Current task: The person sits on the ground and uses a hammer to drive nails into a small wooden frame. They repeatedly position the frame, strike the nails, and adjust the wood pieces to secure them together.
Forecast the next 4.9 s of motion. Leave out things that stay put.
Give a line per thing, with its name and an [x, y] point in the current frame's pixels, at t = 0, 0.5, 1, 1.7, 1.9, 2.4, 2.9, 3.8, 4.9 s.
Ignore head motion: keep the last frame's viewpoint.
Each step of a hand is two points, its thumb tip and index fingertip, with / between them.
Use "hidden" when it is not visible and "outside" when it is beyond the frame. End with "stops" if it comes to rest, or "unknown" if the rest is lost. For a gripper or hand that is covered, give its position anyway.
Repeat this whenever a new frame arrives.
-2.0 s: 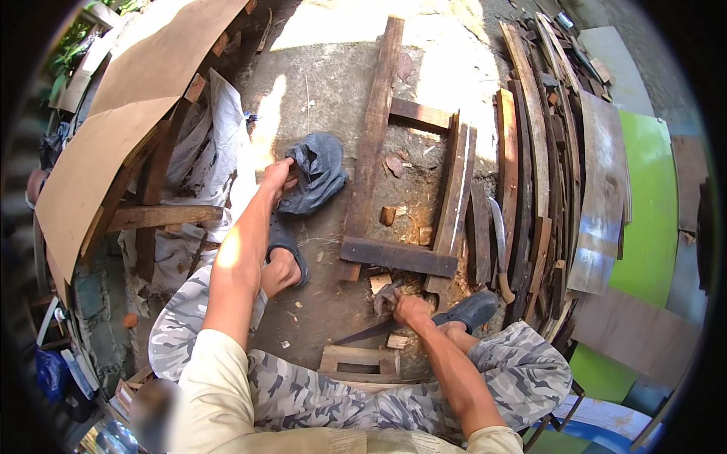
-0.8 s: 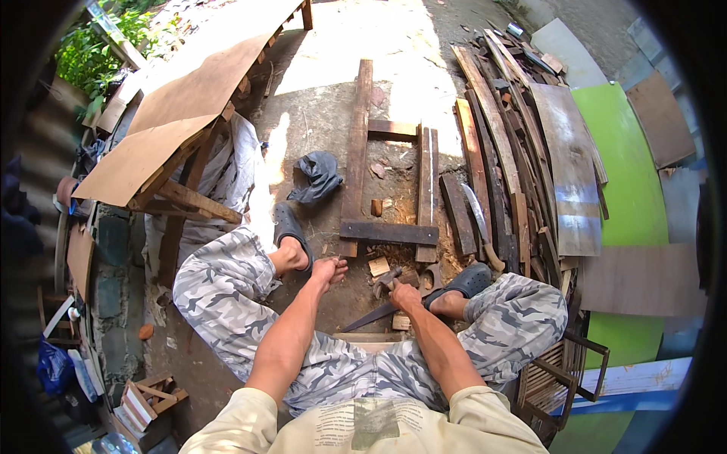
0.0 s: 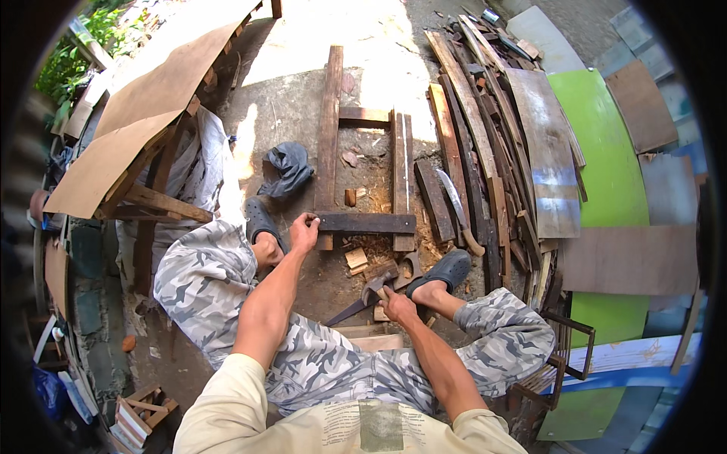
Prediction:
claw hammer with wooden handle: [382, 291] [382, 291] [379, 289] [347, 229] [345, 237] [346, 238] [343, 237] [348, 244] [350, 239]
small steel nail: [317, 219] [320, 222] [322, 222] [326, 227] [327, 228] [328, 228] [328, 223] [330, 231] [329, 229]
left hand: [318, 219]/[314, 218] [320, 222]/[316, 219] [321, 222]/[318, 219] [327, 229]/[323, 224] stops
right hand: [381, 302]/[387, 286] [383, 305]/[387, 288] [378, 296]/[383, 281] [343, 239]/[350, 232] [341, 246]/[349, 241] [341, 248]/[350, 244] [340, 248]/[350, 244] [342, 257]/[350, 250] [340, 248]/[350, 247]

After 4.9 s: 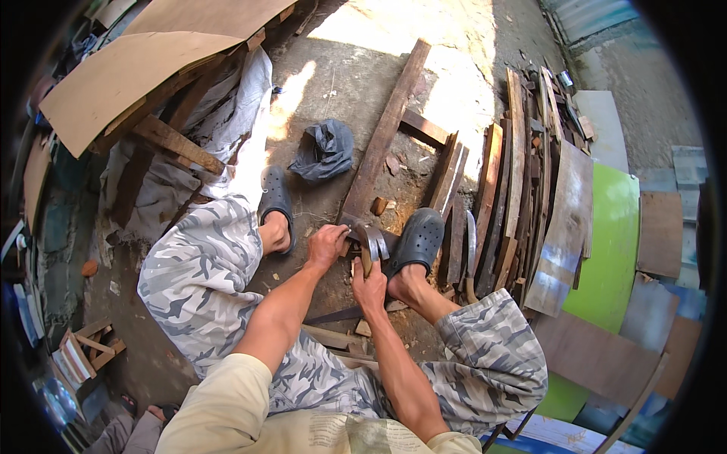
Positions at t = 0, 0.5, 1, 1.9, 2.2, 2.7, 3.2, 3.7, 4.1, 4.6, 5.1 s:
claw hammer with wooden handle: [368, 251] [369, 249] [375, 243] [374, 255] [376, 251] [373, 243] [372, 245] [373, 253] [374, 242] [371, 241] [371, 236]
left hand: [346, 232]/[345, 226] [347, 231]/[345, 225] [338, 220]/[333, 221] stops

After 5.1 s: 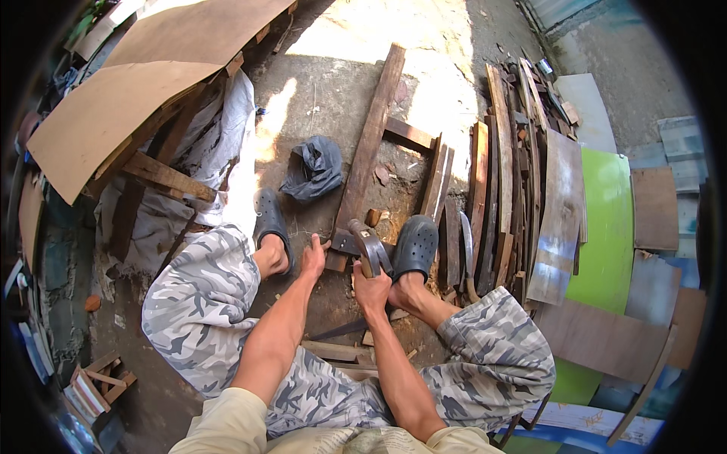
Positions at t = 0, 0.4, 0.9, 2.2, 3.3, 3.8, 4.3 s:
claw hammer with wooden handle: [368, 252] [365, 257] [356, 264] [358, 275] [345, 271] [351, 322] [371, 309]
left hand: [316, 234]/[325, 246] [315, 233]/[326, 245] [312, 232]/[327, 244] [311, 231]/[326, 244] [332, 245]/[325, 238] [326, 278]/[323, 270] [383, 246]/[368, 252]
right hand: [358, 265]/[362, 264] [360, 270]/[365, 271] [351, 275]/[356, 280] [352, 271]/[357, 270] [356, 296]/[360, 294] [352, 335]/[358, 330] [371, 325]/[375, 325]

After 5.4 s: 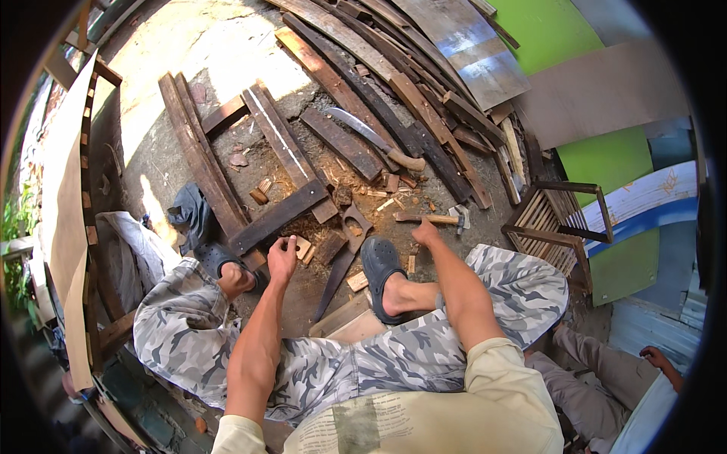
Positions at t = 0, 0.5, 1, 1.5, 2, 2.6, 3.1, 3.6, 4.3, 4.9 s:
claw hammer with wooden handle: [437, 219] [437, 223] [377, 198] [272, 217] [258, 210] [278, 211] [284, 210] [282, 213] [281, 198] [305, 198]
small steel nail: hidden hidden hidden hidden [218, 173] [204, 218] hidden hidden hidden hidden
small steel nail: hidden hidden hidden hidden hidden hidden hidden hidden [184, 236] [257, 272]
left hand: [293, 237]/[292, 245] [295, 254]/[294, 261] [320, 236]/[319, 244] [222, 201]/[249, 181] [206, 181]/[225, 176] [206, 215]/[211, 217] [203, 227]/[198, 229] [206, 221]/[202, 224] [182, 236]/[184, 232] [264, 269]/[264, 269]
right hand: [414, 233]/[424, 218] [403, 217]/[419, 217] [364, 192]/[365, 194] [310, 249]/[296, 230] [261, 243]/[284, 249] [284, 229]/[296, 228] [290, 222]/[301, 219] [288, 222]/[299, 220] [283, 213]/[295, 211] [309, 215]/[321, 212]

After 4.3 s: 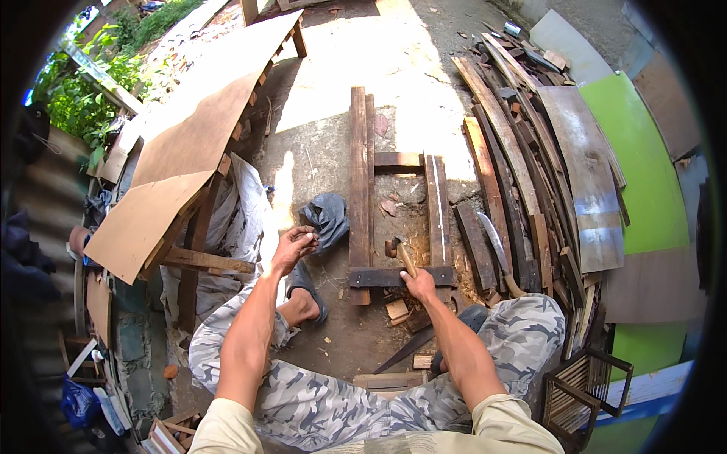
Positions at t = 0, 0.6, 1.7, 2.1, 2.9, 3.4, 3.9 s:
claw hammer with wooden handle: [406, 260] [426, 273] [445, 298] [446, 301] [452, 309] [463, 297] [462, 300]
small steel nail: [310, 235] [361, 310] [432, 277] [429, 272] [434, 275] stops
left hand: [310, 235]/[311, 231] [370, 310]/[367, 310] [433, 280]/[428, 275] [432, 273]/[426, 269] [435, 277]/[432, 271] stops
right hand: [402, 273]/[409, 277] [422, 288]/[429, 290] [436, 304]/[434, 326] [439, 307]/[437, 330] [446, 314]/[441, 335] [454, 306]/[452, 323] [454, 305]/[447, 325]

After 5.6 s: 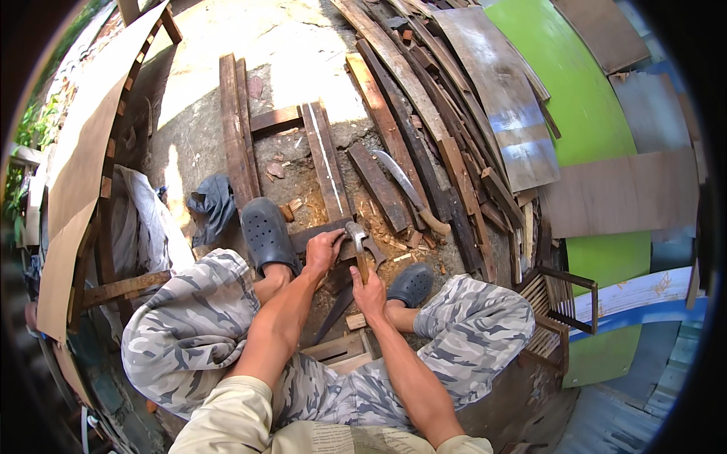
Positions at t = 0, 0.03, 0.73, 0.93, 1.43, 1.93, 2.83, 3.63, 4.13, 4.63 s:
claw hammer with wooden handle: [360, 254] [361, 254] [363, 249] [372, 247] [369, 246] [377, 253] [363, 242] [373, 240] [368, 241] [368, 246]
left hand: [344, 237]/[343, 230] [343, 237]/[342, 230] [345, 234]/[346, 227] [337, 233]/[339, 215] [326, 235]/[328, 214] [328, 250]/[325, 219] [337, 269]/[328, 218] unknown
right hand: [352, 267]/[361, 277] [352, 267]/[360, 276] [357, 260]/[364, 271] [364, 258]/[371, 270] [360, 259]/[369, 269] [358, 262]/[366, 270] [357, 258]/[369, 263] [364, 256]/[374, 264] [359, 257]/[367, 263] [360, 261]/[371, 266]

